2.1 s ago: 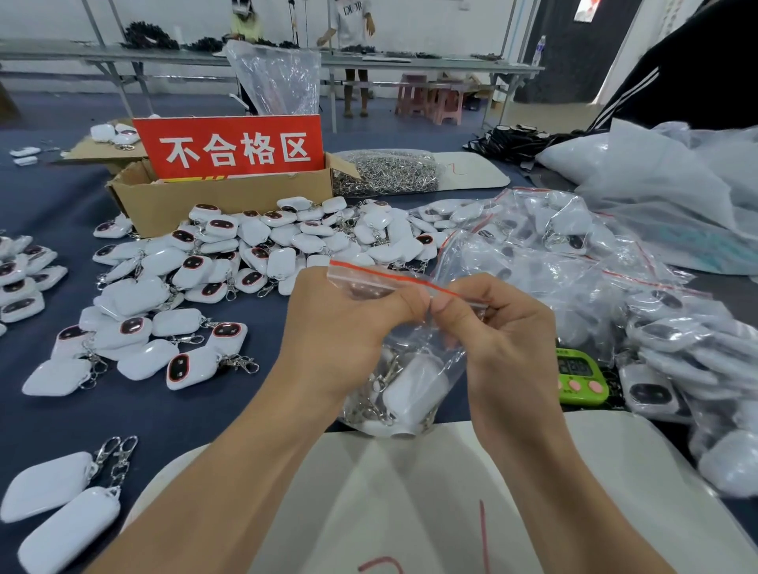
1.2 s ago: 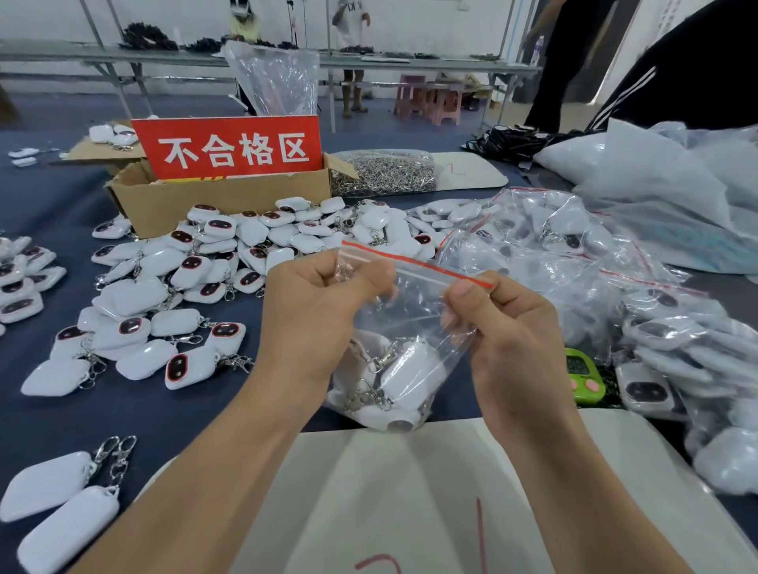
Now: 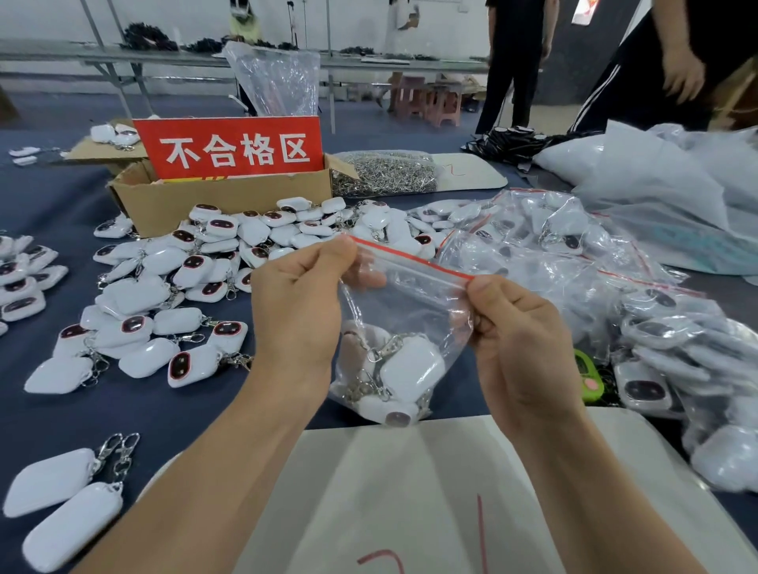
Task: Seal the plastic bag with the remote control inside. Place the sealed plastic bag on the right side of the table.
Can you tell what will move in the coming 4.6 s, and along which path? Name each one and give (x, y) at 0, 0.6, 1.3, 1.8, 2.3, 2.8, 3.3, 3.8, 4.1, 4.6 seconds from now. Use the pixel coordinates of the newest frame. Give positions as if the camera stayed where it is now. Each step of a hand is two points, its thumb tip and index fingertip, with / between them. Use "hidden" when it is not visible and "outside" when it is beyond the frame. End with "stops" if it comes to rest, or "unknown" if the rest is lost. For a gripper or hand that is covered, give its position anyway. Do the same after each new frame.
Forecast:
clear zip bag filled with white remotes: (399, 335) (393, 335) (402, 343) (397, 341) (404, 345) (465, 334) (664, 341) (665, 369) stops
clear zip bag with red strip: hidden hidden hidden hidden hidden hidden hidden hidden (480, 249) (366, 152)
left hand: (345, 242)/(376, 260) (398, 287)/(395, 289) (415, 277)/(413, 272) (409, 273)/(412, 277) (396, 253)/(414, 280) (465, 328)/(474, 328) (648, 368)/(622, 291) (480, 262)/(457, 276) (488, 270)/(467, 273) (332, 193)/(346, 210)
right hand: (473, 281)/(445, 300) (391, 322)/(390, 345) (440, 290)/(416, 311) (426, 301)/(408, 315) (431, 283)/(413, 296) (461, 337)/(474, 312) (738, 377)/outside (506, 371)/(491, 369) (460, 365)/(447, 368) (432, 364)/(417, 368)

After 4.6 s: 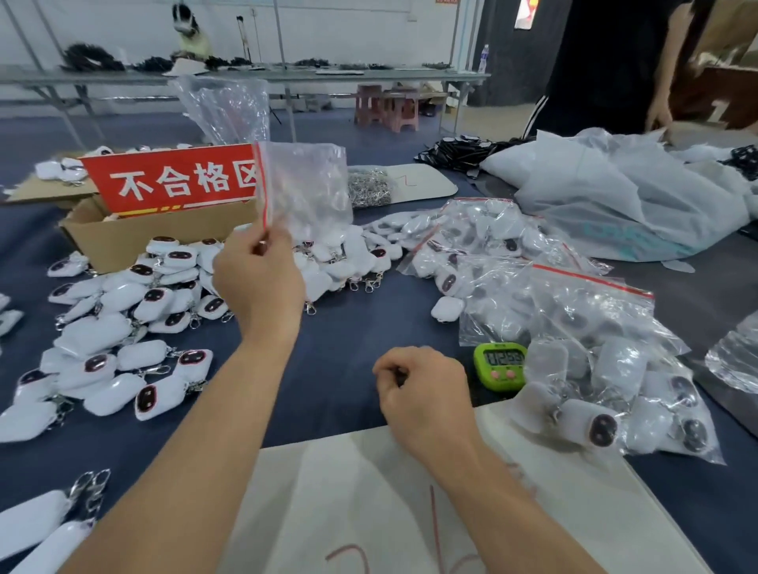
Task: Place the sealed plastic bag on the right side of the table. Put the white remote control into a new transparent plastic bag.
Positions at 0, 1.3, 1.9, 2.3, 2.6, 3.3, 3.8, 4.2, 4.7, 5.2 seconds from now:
clear zip bag with red strip: (303, 189) (232, 334) (252, 353) (247, 341) stops
white keychain remote: (448, 309) (432, 308) (382, 324) (367, 343) (347, 342) (351, 346) (355, 347) (349, 351) (349, 345) (357, 330)
left hand: (279, 225)/(293, 240) (295, 382)/(298, 337) (338, 364)/(336, 319) (371, 357)/(367, 318) (337, 337)/(355, 312) (337, 328)/(350, 319) (345, 335)/(352, 316) (347, 343)/(353, 326) (351, 337)/(352, 321) (353, 332)/(355, 321)
right hand: (388, 373)/(374, 379) (412, 347)/(407, 312) (399, 316)/(381, 327) (377, 348)/(366, 342) (368, 345)/(366, 315) (347, 357)/(337, 353) (364, 344)/(347, 356) (359, 351)/(338, 359) (348, 365)/(330, 353) (360, 343)/(354, 336)

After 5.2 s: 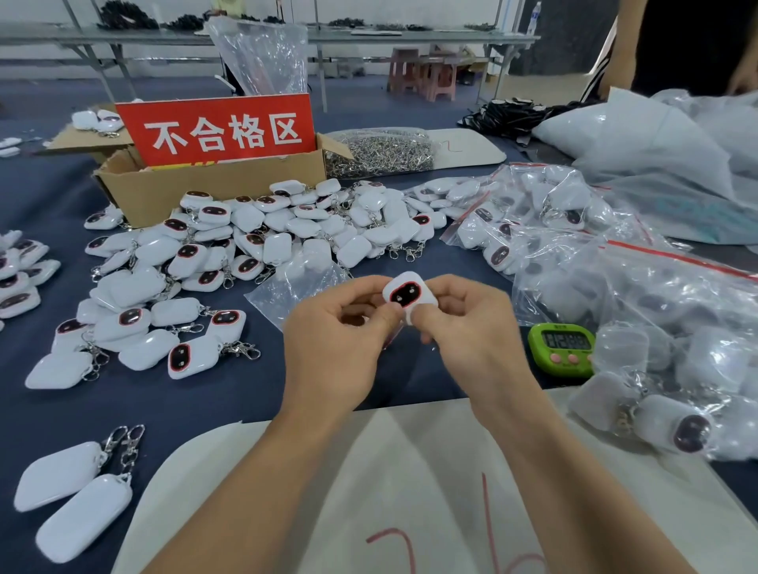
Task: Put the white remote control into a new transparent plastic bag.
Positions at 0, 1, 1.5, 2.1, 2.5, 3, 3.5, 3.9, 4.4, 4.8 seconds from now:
clear zip bag with red strip: (298, 293) (298, 293) (298, 293) (310, 297) (322, 297) (222, 212) (220, 298) (235, 308) stops
white keychain remote: (410, 296) (402, 304) (401, 298) (404, 312) (385, 308) (323, 315) (266, 322) (223, 327) stops
white keychain remote: (353, 251) (353, 251) (353, 251) (353, 251) (353, 251) (353, 251) (343, 261) (364, 299) (375, 304) (378, 308)
left hand: (403, 298)/(409, 285) (402, 308)/(401, 290) (402, 301)/(403, 290) (361, 318)/(369, 331) (371, 294)/(391, 275) (172, 182)/(192, 155) (309, 296)/(307, 294) (348, 297)/(376, 286) (367, 299)/(364, 281) (369, 294)/(378, 273)
right hand: (409, 311)/(403, 303) (424, 289)/(403, 301) (411, 298)/(413, 313) (421, 311)/(414, 320) (384, 317)/(387, 340) (402, 304)/(397, 278) (349, 280)/(344, 244) (384, 293)/(368, 301) (384, 327)/(384, 314) (388, 306)/(370, 302)

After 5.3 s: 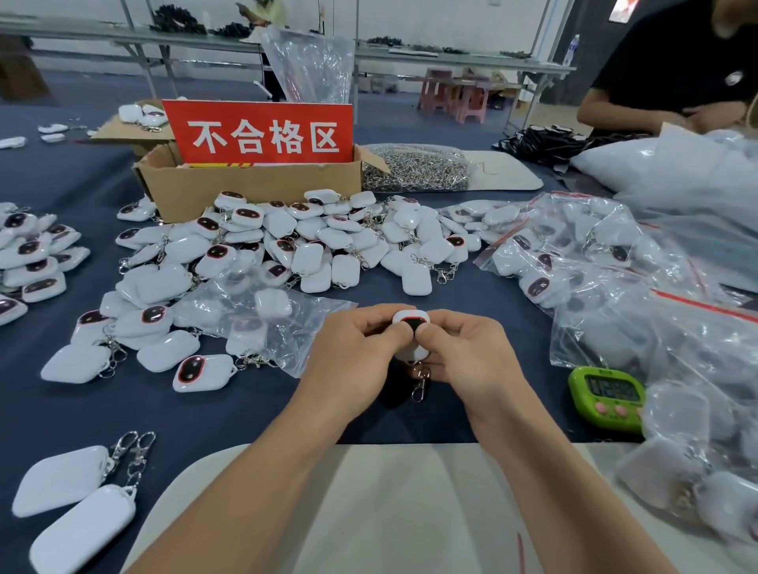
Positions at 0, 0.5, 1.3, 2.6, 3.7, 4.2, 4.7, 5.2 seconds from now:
clear zip bag with red strip: (265, 317) (265, 317) (265, 317) (265, 317) (314, 323) (358, 316) (313, 253) (278, 360)
white keychain remote: (246, 335) (246, 335) (246, 335) (246, 335) hidden hidden hidden (239, 360)
white keychain remote: (411, 334) (411, 336) (425, 336) (432, 331) (415, 313) (368, 334) (323, 354) (282, 373)
left hand: (406, 328)/(429, 311) (404, 328)/(415, 315) (416, 354)/(424, 329) (432, 342)/(439, 313) (393, 321)/(415, 277) (347, 283)/(385, 248) (319, 245)/(358, 221) (391, 351)/(387, 358)
right hand: (420, 334)/(400, 329) (406, 359)/(396, 335) (438, 352)/(439, 324) (443, 311)/(427, 337) (423, 320)/(408, 323) (412, 325)/(397, 306) (404, 323)/(413, 269) (417, 318)/(395, 279)

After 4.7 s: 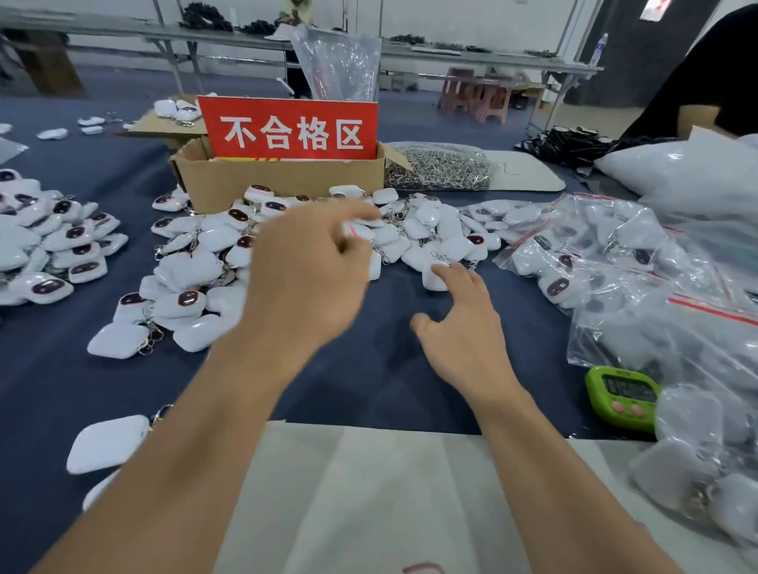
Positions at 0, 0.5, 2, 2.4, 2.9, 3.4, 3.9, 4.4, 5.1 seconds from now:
clear zip bag with red strip: (343, 243) (304, 345) (272, 346) stops
white keychain remote: hidden (267, 343) (243, 341) stops
white keychain remote: (347, 340) (306, 356) (296, 351) stops
white keychain remote: (436, 277) (432, 287) (436, 316) (439, 325) (450, 340) (445, 334) (453, 328) (449, 317) (456, 311)
left hand: (348, 236)/(385, 214) (410, 342)/(406, 348) (428, 303)/(440, 288) (424, 303)/(433, 300) (435, 306)/(444, 322) (416, 295)/(436, 306) (441, 332)/(459, 310) (428, 320)/(435, 303) (456, 317)/(454, 289)
right hand: (422, 316)/(433, 264) (435, 312)/(415, 274) (435, 327)/(418, 297) (441, 331)/(421, 307) (446, 354)/(428, 324) (429, 353)/(428, 310) (457, 347)/(444, 285) (453, 316)/(453, 304) (476, 305)/(457, 303)

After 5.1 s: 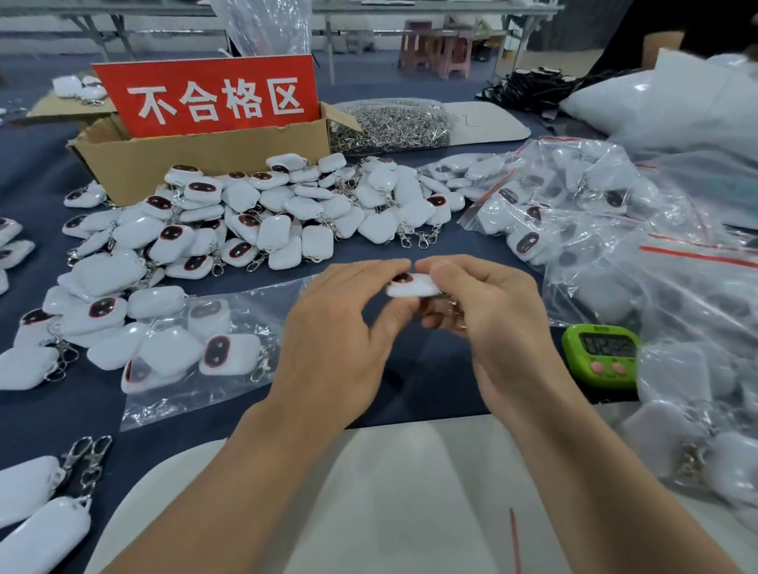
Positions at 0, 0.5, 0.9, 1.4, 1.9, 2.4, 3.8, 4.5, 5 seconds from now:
clear zip bag with red strip: (216, 349) (216, 349) (216, 349) (209, 347) (242, 328) (254, 335) (234, 331) stops
white keychain remote: (171, 350) (171, 350) (171, 350) (169, 352) (216, 342) (229, 340) (197, 328) stops
white keychain remote: (413, 285) (402, 277) (414, 279) (406, 286) (379, 300) hidden hidden hidden hidden
white keychain remote: (378, 227) (378, 227) (378, 227) (378, 227) (378, 227) (378, 227) (411, 289) (415, 305) (414, 314)
left hand: (412, 293)/(409, 261) (400, 274)/(404, 279) (401, 286)/(410, 256) (313, 284)/(313, 257) (348, 272)/(379, 202) (374, 283)/(412, 222) (388, 283)/(382, 253) (396, 287)/(415, 270) (400, 292)/(408, 302)
right hand: (436, 276)/(415, 275) (418, 292)/(406, 280) (438, 254)/(412, 275) (413, 272)/(409, 290) (383, 278)/(372, 303) (376, 328)/(369, 351) (434, 281)/(411, 284) (421, 297)/(409, 320) (415, 309)/(413, 333)

